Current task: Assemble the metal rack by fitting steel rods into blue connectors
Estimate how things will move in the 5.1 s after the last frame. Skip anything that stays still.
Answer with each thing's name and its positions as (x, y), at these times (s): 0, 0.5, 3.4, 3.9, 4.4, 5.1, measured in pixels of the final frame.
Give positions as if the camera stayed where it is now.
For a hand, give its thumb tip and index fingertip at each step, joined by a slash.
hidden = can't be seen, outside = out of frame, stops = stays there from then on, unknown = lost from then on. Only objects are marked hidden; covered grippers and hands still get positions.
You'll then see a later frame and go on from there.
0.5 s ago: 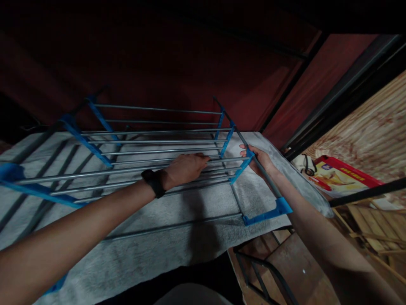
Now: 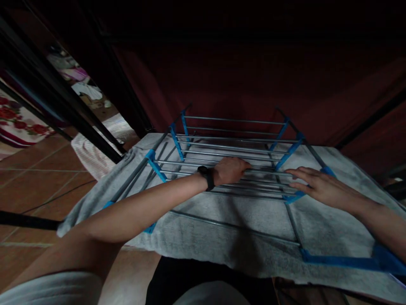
left hand: (244, 174)/(250, 172) (148, 136)/(152, 142) unknown
right hand: (292, 183)/(284, 174) (291, 180)/(283, 177) (291, 181)/(281, 178) (293, 177)/(282, 174) (297, 177)/(287, 172) (326, 168)/(316, 167)

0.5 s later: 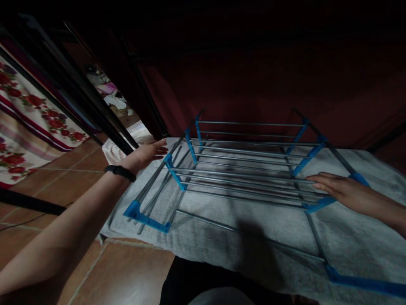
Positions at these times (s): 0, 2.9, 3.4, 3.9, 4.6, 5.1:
right hand: (313, 186)/(303, 182) (313, 187)/(301, 183) (315, 182)/(302, 179) (321, 183)/(308, 177) (357, 173)/(343, 172) (355, 174)/(342, 173)

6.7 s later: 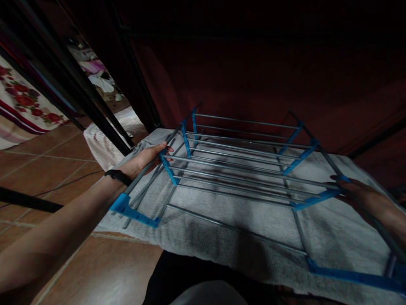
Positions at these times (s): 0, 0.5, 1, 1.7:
left hand: (167, 144)/(172, 150) (163, 141)/(174, 148) (168, 129)/(173, 133) (186, 124)/(188, 127)
right hand: (336, 182)/(331, 178) (337, 182)/(328, 178) (301, 150)/(296, 144) (205, 138)/(204, 138)

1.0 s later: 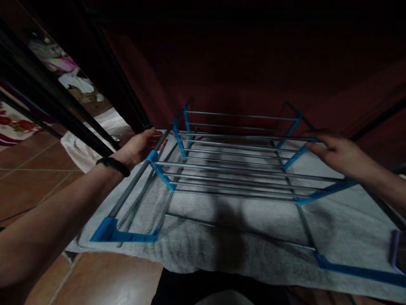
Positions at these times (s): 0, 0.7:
left hand: (158, 131)/(164, 134) (178, 123)/(180, 127)
right hand: (306, 145)/(300, 138) (201, 137)/(199, 137)

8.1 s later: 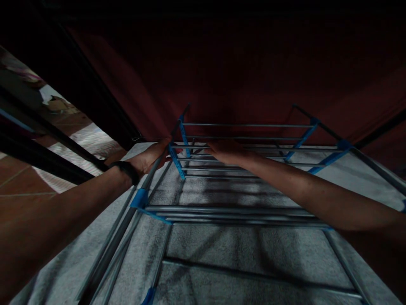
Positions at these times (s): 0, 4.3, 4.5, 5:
metal rack with blue connectors: (244, 193) (254, 206) stops
left hand: (174, 138)/(179, 141) outside outside outside
right hand: (205, 152)/(209, 151) outside outside/(302, 298) (318, 300)/(303, 285)

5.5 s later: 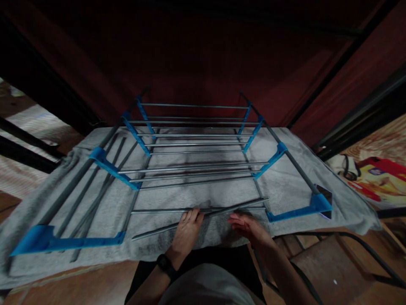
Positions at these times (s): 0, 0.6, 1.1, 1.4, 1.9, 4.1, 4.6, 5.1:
left hand: (196, 223)/(205, 217) (171, 215)/(173, 205) (142, 195)/(139, 190) (142, 193)/(141, 194) stops
right hand: (239, 216)/(233, 216) (207, 196)/(201, 194) (187, 188)/(184, 186) (188, 189)/(185, 186) (188, 189)/(185, 187) (253, 178)/(256, 176) unknown

